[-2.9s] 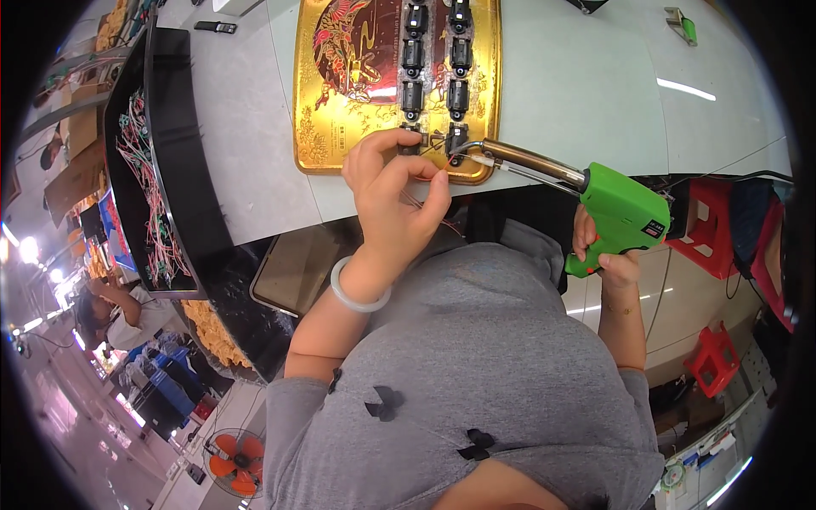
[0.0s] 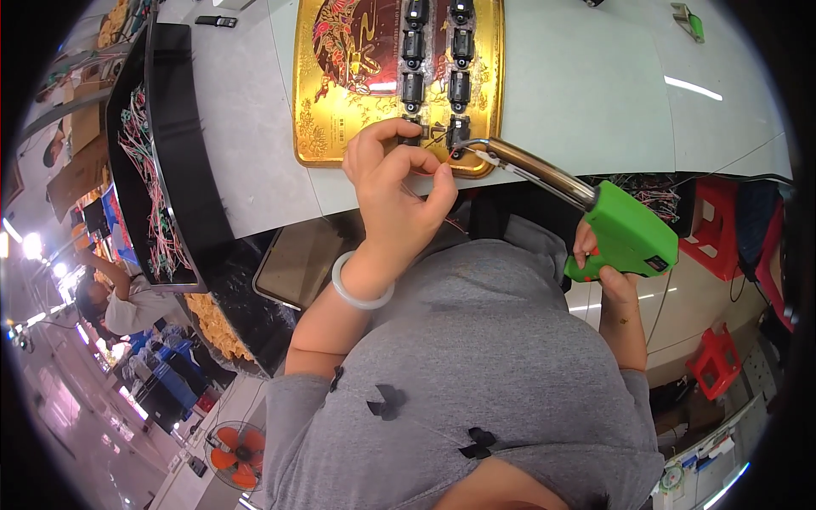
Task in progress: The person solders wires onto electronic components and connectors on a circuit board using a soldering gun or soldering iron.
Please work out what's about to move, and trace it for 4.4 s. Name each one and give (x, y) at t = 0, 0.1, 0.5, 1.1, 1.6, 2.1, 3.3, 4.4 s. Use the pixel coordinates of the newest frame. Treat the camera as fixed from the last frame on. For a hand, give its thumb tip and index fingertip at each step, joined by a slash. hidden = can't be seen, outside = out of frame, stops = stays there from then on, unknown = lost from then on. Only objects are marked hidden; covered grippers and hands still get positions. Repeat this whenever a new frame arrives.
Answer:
green soldering gun: (629, 229) (640, 227) (645, 207) (646, 200) (614, 129) (604, 130) hidden (623, 139)
small green circuit board with wires: hidden hidden hidden hidden (410, 173) (428, 185) (98, 203) hidden
black plastic connector: (459, 133) (459, 133) (459, 133) (459, 133) (459, 133) (459, 133) (95, 178) hidden
left hand: (442, 172)/(431, 173) (442, 172)/(431, 173) (437, 169)/(429, 171) (438, 169)/(430, 171) (418, 184)/(388, 167) (441, 188)/(413, 175) (64, 181)/(65, 177) unknown
right hand: (608, 275)/(587, 242) (615, 275)/(590, 237) (626, 261)/(598, 214) (627, 257)/(598, 209) (595, 210)/(545, 134) (577, 208)/(542, 132) unknown

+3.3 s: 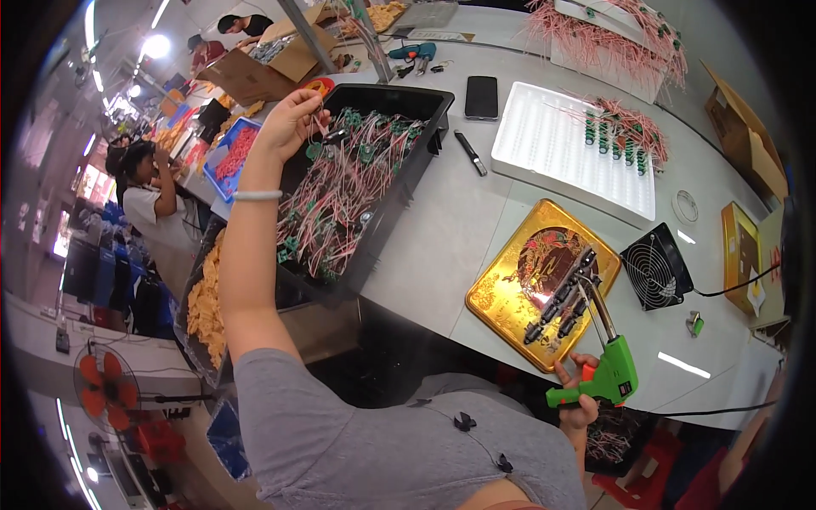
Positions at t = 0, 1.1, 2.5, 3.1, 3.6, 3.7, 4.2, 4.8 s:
green soldering gun: hidden (618, 380) (615, 376) (641, 390) (624, 379) (622, 377) (625, 380) (610, 393)
small green circuit board with wires: hidden hidden (559, 46) (507, 227) (539, 369) (545, 379) (539, 391) hidden
left hand: (315, 97)/(316, 96) (606, 121)/(591, 115) (553, 47)/(550, 47) (498, 225)/(484, 225) (532, 371)/(530, 365) (538, 381)/(536, 373) (535, 396)/(539, 390) (508, 354)/(499, 353)

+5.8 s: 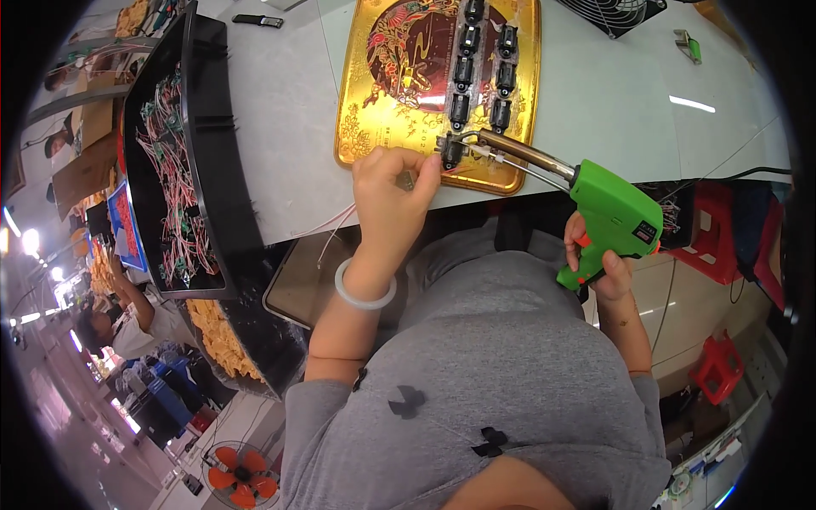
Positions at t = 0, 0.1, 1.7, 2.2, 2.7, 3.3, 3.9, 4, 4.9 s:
green soldering gun: (615, 209) (614, 208) (612, 205) (638, 203) (635, 200) (606, 195) (604, 187) (608, 189) (642, 204)
small green circuit board with wires: (404, 180) (404, 181) hidden (406, 180) hidden hidden hidden hidden (397, 157)
right hand: (614, 257)/(573, 229) (612, 257)/(573, 224) (605, 247)/(576, 236) (633, 252)/(587, 211) (630, 248)/(587, 207) (599, 243)/(580, 200) (598, 236)/(579, 197) unknown

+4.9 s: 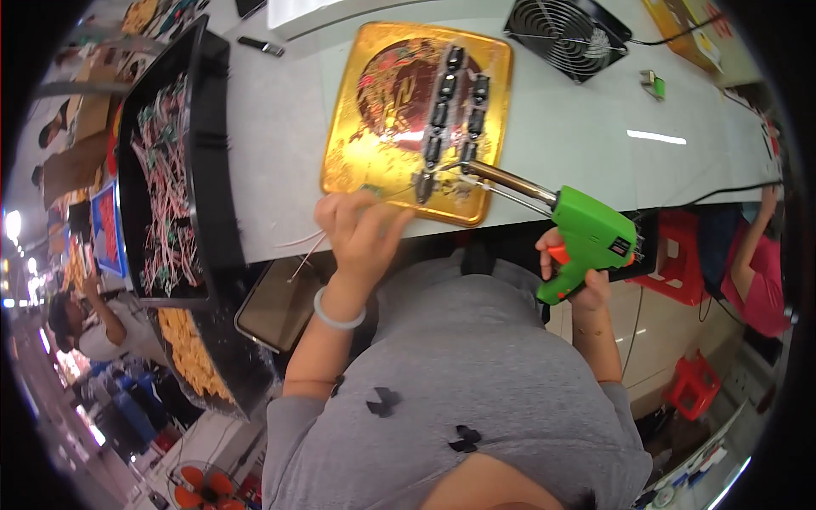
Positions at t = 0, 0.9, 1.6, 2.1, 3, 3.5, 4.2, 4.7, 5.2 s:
green soldering gun: (593, 231) (579, 229) (580, 225) (579, 227) (569, 228) (571, 229) (566, 237) (571, 240) (584, 226)
small green circuit board with wires: (371, 191) hidden hidden hidden (383, 229) (388, 231) hidden hidden hidden
left hand: (401, 213)/(389, 214) (393, 219)/(389, 201) (386, 216)/(386, 202) (384, 215)/(383, 208) (393, 213)/(392, 219) (399, 215)/(396, 220) (401, 214)/(394, 218) unknown
right hand: (597, 271)/(549, 235) (585, 271)/(541, 245) (586, 267)/(541, 240) (587, 267)/(542, 240) (575, 264)/(540, 255) (573, 271)/(540, 242) (558, 273)/(540, 265) (562, 279)/(536, 262) (582, 268)/(540, 244)

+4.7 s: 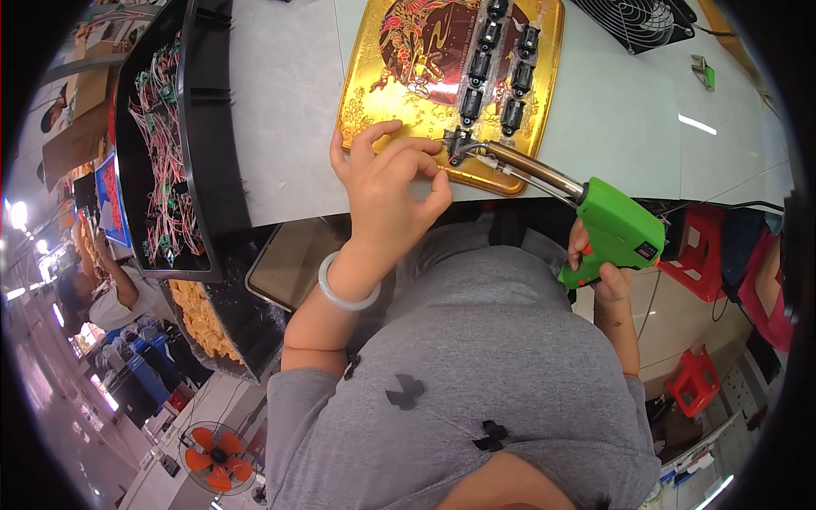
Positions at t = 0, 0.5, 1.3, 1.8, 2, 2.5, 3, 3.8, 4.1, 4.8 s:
green soldering gun: (620, 226) (635, 213) (597, 149) (587, 150) (591, 149) (598, 148) (579, 158) (649, 174) stops
small green circuit board with wires: hidden hidden (410, 179) (412, 189) (413, 173) (187, 211) hidden hidden hidden hidden
black plastic connector: (458, 145) (458, 145) (458, 145) (458, 145) (458, 145) (121, 188) hidden hidden hidden hidden
right hand: (606, 268)/(578, 242) (629, 260)/(585, 224) (595, 211)/(536, 150) (584, 208)/(527, 150) (587, 215)/(531, 157) (591, 210)/(548, 152) (568, 216)/(526, 155) (640, 218)/(616, 174) (637, 216)/(614, 156) (640, 216)/(618, 172)

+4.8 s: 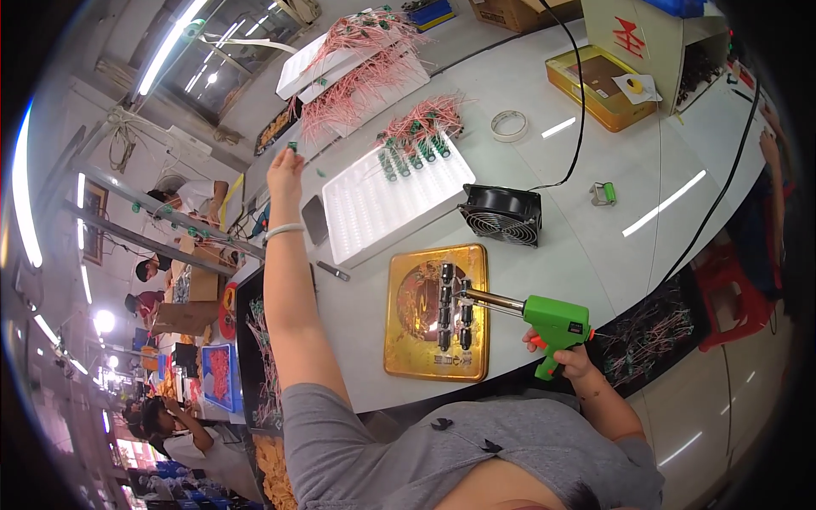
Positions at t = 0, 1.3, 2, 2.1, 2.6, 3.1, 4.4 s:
green soldering gun: (556, 324) (511, 347) (529, 347) (527, 351) (537, 367) (566, 342) (565, 357)
small green circuit board with wires: (292, 147) (458, 404) (441, 406) (444, 408) (452, 409) (419, 378) hidden
left hand: (288, 151)/(289, 147) (440, 412)/(442, 401) (449, 402)/(449, 407) (453, 403)/(451, 407) (461, 408)/(457, 413) (434, 377)/(432, 381) unknown
right hand: (557, 358)/(535, 340) (461, 400)/(467, 352) (483, 395)/(487, 340) (481, 400)/(479, 353) (485, 398)/(479, 369) (528, 384)/(531, 346) (559, 386)/(546, 378)

